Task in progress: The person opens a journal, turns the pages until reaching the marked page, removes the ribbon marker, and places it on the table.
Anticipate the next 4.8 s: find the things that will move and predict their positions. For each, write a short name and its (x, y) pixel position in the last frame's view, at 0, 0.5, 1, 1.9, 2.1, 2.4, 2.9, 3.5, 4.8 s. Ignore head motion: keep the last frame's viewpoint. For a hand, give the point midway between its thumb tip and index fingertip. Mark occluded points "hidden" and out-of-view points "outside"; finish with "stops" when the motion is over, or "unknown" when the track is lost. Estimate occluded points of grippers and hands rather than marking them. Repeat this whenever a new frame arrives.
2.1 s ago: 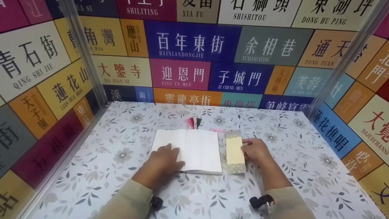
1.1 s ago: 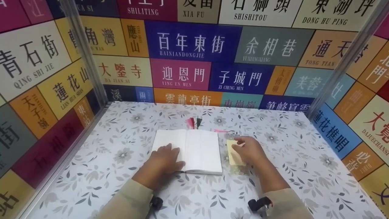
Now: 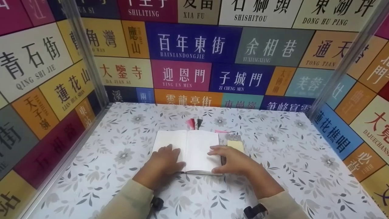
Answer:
red bookmark with red tassel: hidden hidden hidden (197, 165) (197, 165) (197, 165) (197, 165) (197, 165) (195, 152)
left hand: (185, 154) (185, 153) (185, 153) (189, 153) (192, 154) (192, 157) (192, 154) (192, 144) (192, 151)
right hand: (214, 160) (215, 167) (217, 167) (219, 156) (217, 151) (215, 147) (214, 145) (213, 147) (197, 147)

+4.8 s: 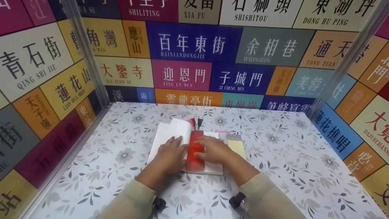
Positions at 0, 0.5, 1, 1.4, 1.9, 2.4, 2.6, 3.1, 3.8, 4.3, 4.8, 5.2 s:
red bookmark with red tassel: (196, 151) (194, 152) (197, 152) (201, 152) (212, 152) (215, 153) (216, 153) (215, 151) (225, 141) (252, 134) (258, 153) (257, 156)
right hand: (198, 147) (191, 151) (194, 154) (198, 154) (207, 155) (214, 145) (218, 145) (224, 141) (238, 131) (266, 128) (268, 144) (261, 141)

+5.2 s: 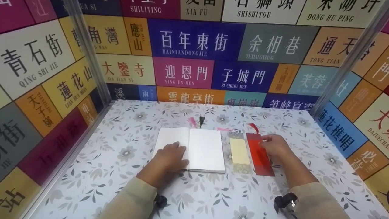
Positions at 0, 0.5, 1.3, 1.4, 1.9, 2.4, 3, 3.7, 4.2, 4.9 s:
right hand: (264, 139) (241, 132) (221, 139) (219, 142) (215, 154) (216, 163) (219, 159) (218, 151) (214, 144) (214, 140)

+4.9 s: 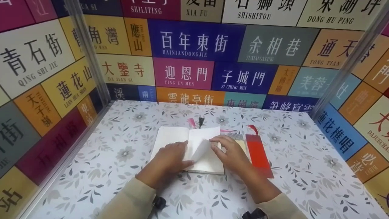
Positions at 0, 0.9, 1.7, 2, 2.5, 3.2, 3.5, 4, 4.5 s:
right hand: (213, 141) (216, 142) (217, 162) (218, 165) (219, 166) (219, 166) (219, 166) (220, 162) (217, 151)

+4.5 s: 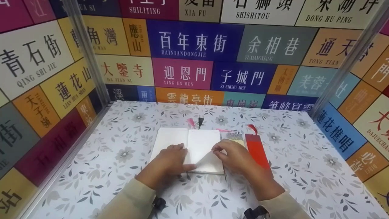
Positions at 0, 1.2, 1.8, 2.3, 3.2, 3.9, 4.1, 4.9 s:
left hand: (195, 155) (193, 148) (191, 140) (196, 147) (195, 151) (192, 152) (191, 152) (190, 154)
right hand: (216, 150) (214, 147) (214, 153) (214, 157) (215, 166) (217, 167) stops

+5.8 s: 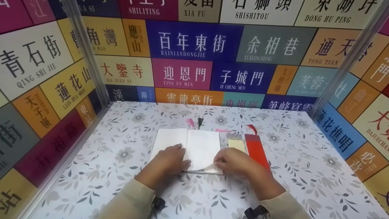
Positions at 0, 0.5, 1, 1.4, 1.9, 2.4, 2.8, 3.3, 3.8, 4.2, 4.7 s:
pale yellow bookmark with dark tassel: hidden (197, 159) (197, 159) (197, 159) (197, 159) (197, 159) (197, 159) (197, 159) (189, 153) (188, 153) (193, 152)
left hand: (191, 153) (194, 156) (193, 156) (192, 155) (191, 152) (187, 138) (188, 138) (188, 138) (191, 146) (189, 153) (191, 153)
right hand: (218, 162) (215, 150) (215, 148) (215, 142) (214, 145) (213, 148) (210, 148) (201, 145) (197, 145) stops

